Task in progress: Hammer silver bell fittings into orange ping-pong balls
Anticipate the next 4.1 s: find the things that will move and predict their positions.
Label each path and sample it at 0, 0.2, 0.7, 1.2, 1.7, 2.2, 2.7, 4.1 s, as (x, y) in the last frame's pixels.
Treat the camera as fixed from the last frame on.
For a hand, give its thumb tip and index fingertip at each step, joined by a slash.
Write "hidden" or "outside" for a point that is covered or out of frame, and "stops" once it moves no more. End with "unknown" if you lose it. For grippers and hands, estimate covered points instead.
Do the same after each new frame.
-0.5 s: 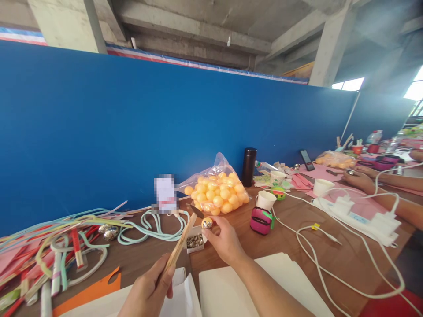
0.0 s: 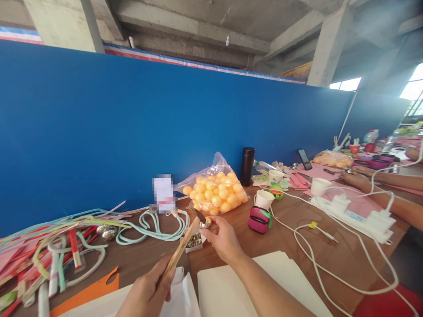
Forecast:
left hand: (172, 266)/(178, 260) (171, 266)/(176, 260) (171, 266)/(176, 265) (171, 266)/(177, 263) (170, 264)/(175, 270) (172, 266)/(178, 264) (170, 265)/(177, 263) (172, 266)/(178, 270)

